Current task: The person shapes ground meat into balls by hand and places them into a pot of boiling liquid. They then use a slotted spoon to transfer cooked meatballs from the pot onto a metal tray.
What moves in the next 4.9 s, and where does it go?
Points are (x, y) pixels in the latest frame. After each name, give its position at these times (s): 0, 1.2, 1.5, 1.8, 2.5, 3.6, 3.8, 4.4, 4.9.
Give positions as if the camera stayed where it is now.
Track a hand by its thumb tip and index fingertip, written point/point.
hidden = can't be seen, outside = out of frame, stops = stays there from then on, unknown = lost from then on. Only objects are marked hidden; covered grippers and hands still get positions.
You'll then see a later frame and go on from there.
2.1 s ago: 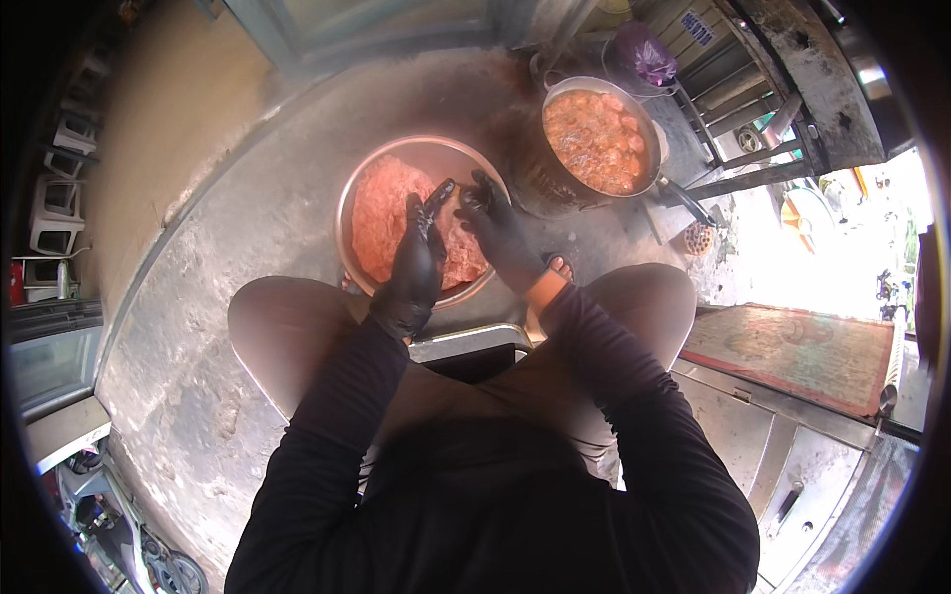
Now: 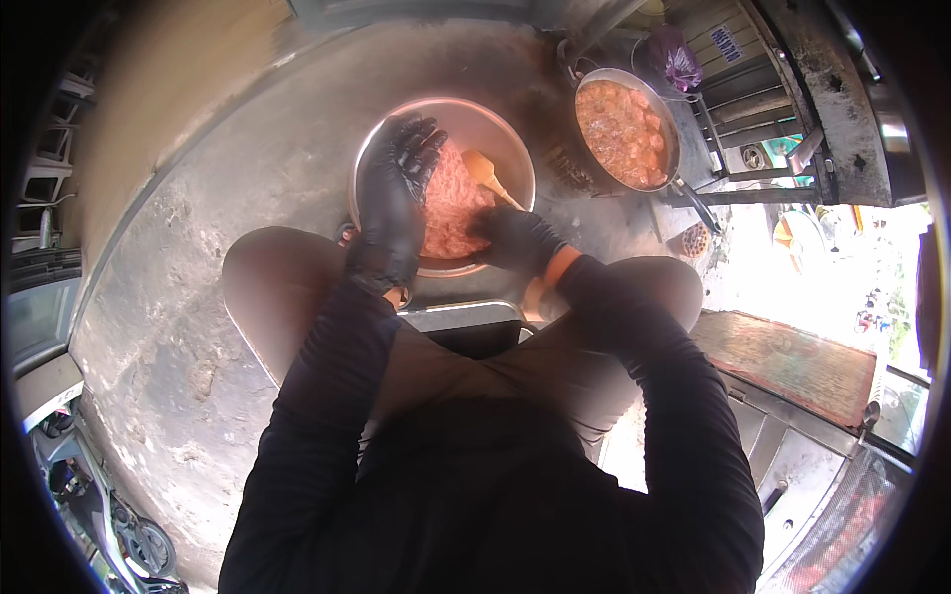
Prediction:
pink meatball: hidden (461, 174) (439, 171) (450, 181) (409, 170) (465, 175) (478, 178) stops
left hand: (381, 124)/(415, 117) (452, 168)/(451, 152) (420, 156)/(430, 145) (431, 152)/(456, 151) (393, 152)/(409, 140) (448, 156)/(468, 151) (461, 159)/(481, 153) stops
right hand: (478, 248)/(474, 233) (473, 188)/(478, 169) (463, 195)/(468, 164) (461, 188)/(459, 155) (465, 203)/(464, 182) (459, 190)/(471, 141) (462, 190)/(465, 156) (469, 188)/(477, 157) (467, 180)/(476, 157)

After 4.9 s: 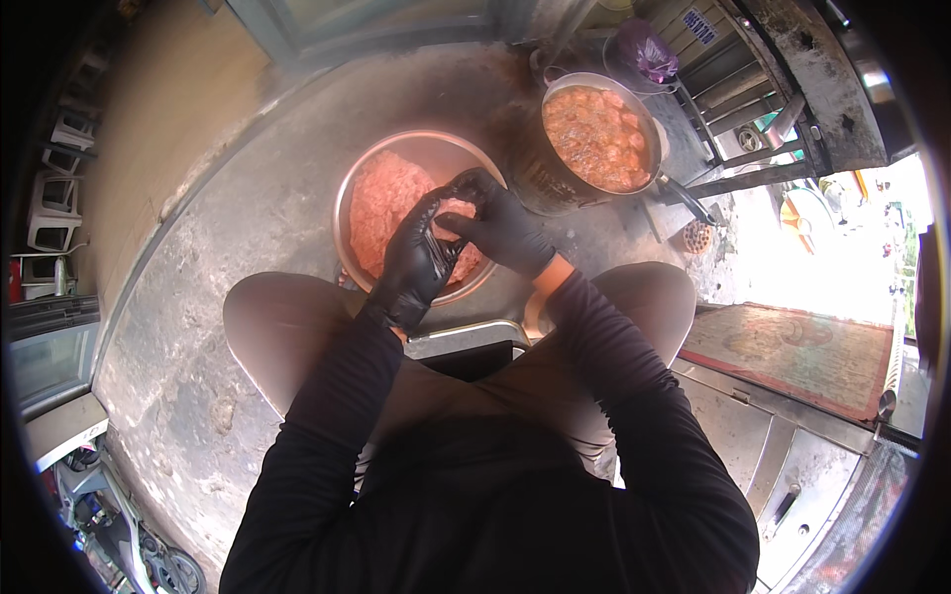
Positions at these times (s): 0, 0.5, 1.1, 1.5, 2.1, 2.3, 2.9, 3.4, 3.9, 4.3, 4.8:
pink meatball: (453, 217) (454, 218) (446, 216) (438, 212) (644, 156) hidden hidden hidden hidden hidden hidden
pink meatball: hidden hidden hidden hidden hidden hidden hidden hidden (439, 216) (433, 210) (394, 213)
left hand: (427, 202)/(448, 188) (437, 204)/(460, 188) (427, 206)/(434, 174) (457, 216)/(444, 176) (418, 203)/(436, 186) (415, 204)/(433, 188) (321, 180)/(343, 162) (331, 171)/(353, 160) (420, 189)/(436, 178) (419, 195)/(428, 179) (380, 199)/(391, 189)
right hand: (439, 220)/(448, 195) (448, 207)/(452, 192) (460, 215)/(448, 192) (466, 202)/(446, 187) (645, 148)/(649, 142) (652, 151)/(658, 145) (446, 243)/(443, 236) (425, 258)/(419, 243) (439, 235)/(435, 204) (436, 222)/(438, 199) (438, 243)/(439, 219)

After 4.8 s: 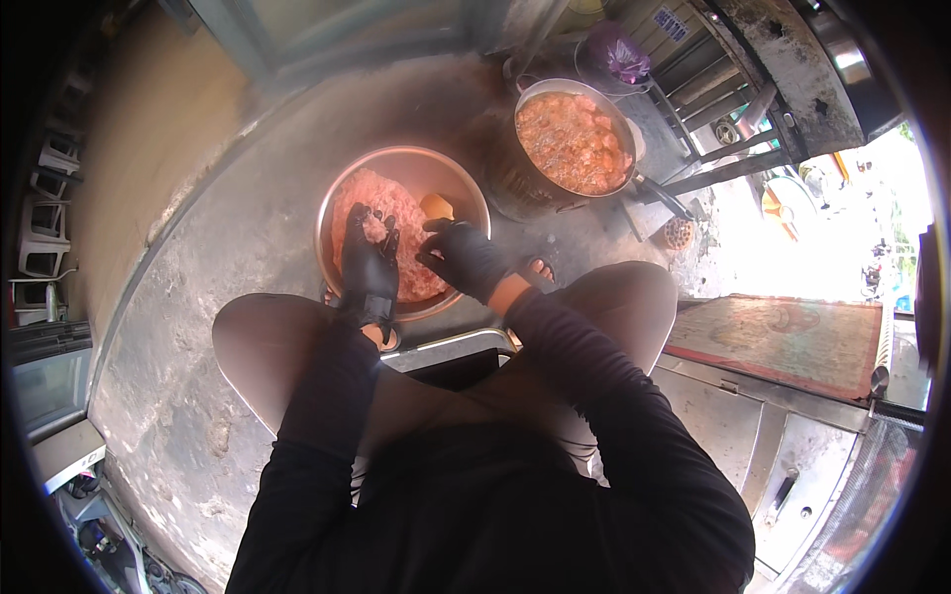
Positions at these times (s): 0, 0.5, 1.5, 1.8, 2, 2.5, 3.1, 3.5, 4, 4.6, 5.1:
pink meatball: (374, 229) (419, 228) (423, 230) (422, 236) (426, 226) (424, 233) (425, 229) (423, 232) (623, 136) hidden hidden
left hand: (360, 216)/(371, 206) (374, 212)/(411, 209) (401, 215)/(422, 202) (405, 216)/(422, 203) (411, 217)/(425, 201) (402, 219)/(423, 202) (415, 222)/(401, 187) (411, 219)/(406, 190) (390, 220)/(403, 202) (351, 209)/(366, 192) (308, 200)/(326, 182)
right hand: (418, 257)/(419, 232) (412, 248)/(402, 217) (413, 235)/(420, 211) (415, 234)/(424, 212) (417, 242)/(422, 210) (417, 221)/(426, 209) (441, 215)/(421, 204) (437, 221)/(422, 200) (625, 138)/(619, 124) (565, 115)/(564, 107) (414, 244)/(409, 230)

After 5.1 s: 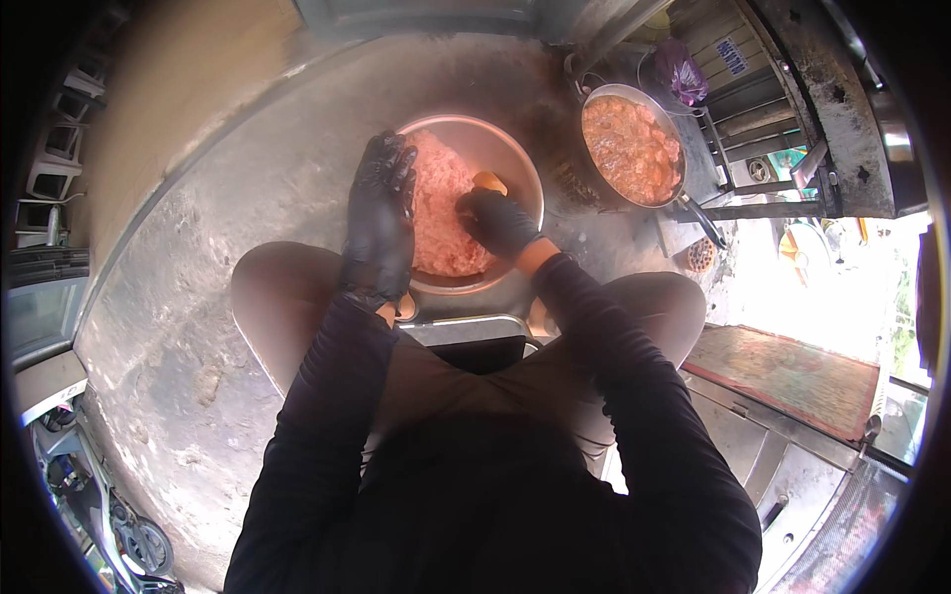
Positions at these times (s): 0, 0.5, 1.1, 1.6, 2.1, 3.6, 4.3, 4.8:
pink meatball: hidden hidden (468, 223) (481, 208) (473, 212) (472, 207) (484, 210) (490, 207)
left hand: (373, 148)/(392, 135) (385, 144)/(404, 133) (446, 181)/(476, 189) (441, 179)/(483, 194) (425, 180)/(476, 194) (446, 184)/(470, 181) (468, 189)/(494, 180) (472, 188)/(496, 178)
right hand: (460, 217)/(457, 201) (472, 237)/(473, 222) (473, 230)/(472, 211) (471, 217)/(473, 187) (463, 226)/(461, 201) (471, 219)/(481, 171) (485, 206)/(491, 190) (481, 218)/(495, 188)

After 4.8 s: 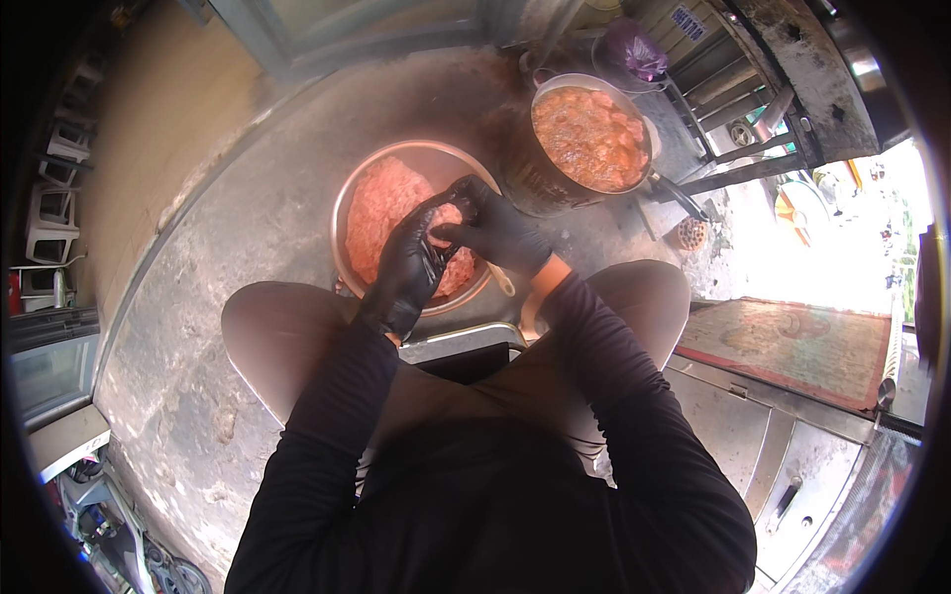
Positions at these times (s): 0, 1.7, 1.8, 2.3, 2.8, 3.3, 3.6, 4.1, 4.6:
wooden spoon: (498, 273) (498, 273) (498, 273) (498, 273) (480, 202) (640, 124) (656, 148) (633, 144) (627, 146)
pink meatball: (444, 223) (434, 236) (435, 236) (405, 209) (365, 200) (355, 183) (363, 184) (371, 193) (377, 195)
left hand: (424, 207)/(447, 193) (447, 235)/(441, 194) (447, 236)/(441, 194) (357, 195)/(403, 187) (318, 190)/(362, 172) (309, 164)/(355, 156) (314, 167)/(361, 156) (328, 181)/(373, 166) (339, 179)/(382, 167)
right hand: (436, 235)/(447, 203) (439, 256)/(434, 214) (440, 256)/(435, 214) (474, 184)/(468, 161) (499, 230)/(503, 224) (670, 154)/(666, 140) (679, 173)/(680, 166) (665, 156)/(664, 156) (653, 150)/(650, 150)

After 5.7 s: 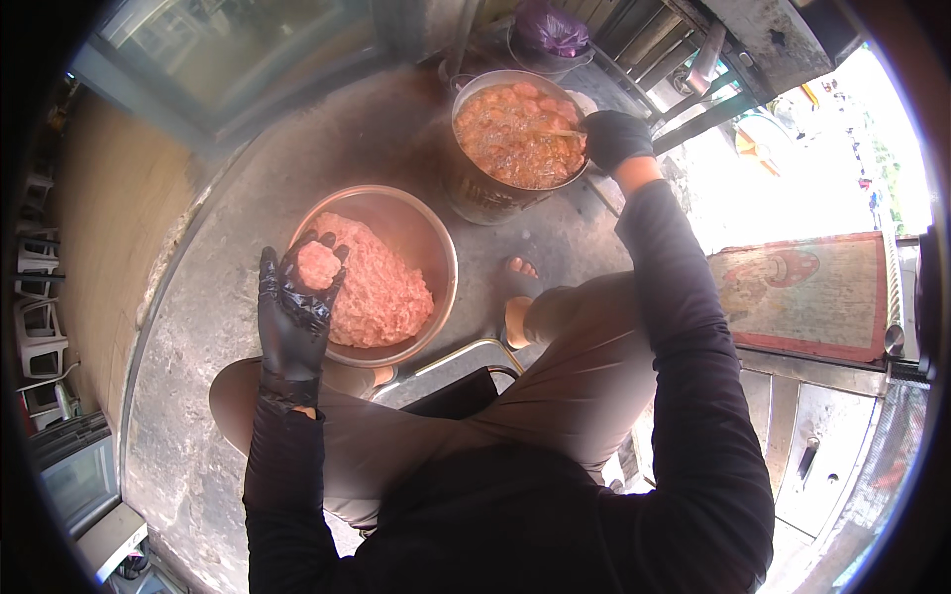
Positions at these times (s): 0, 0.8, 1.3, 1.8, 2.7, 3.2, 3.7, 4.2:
wooden spoon: (566, 132) (557, 117) (567, 107) (556, 113) (567, 129) (585, 136) (589, 121) (570, 113)
right hand: (593, 129)/(587, 128) (579, 127)/(578, 127) (589, 117)/(588, 114) (574, 119)/(576, 118) (592, 128)/(595, 132) (613, 139)/(617, 140) (616, 127)/(619, 134) (597, 122)/(593, 116)

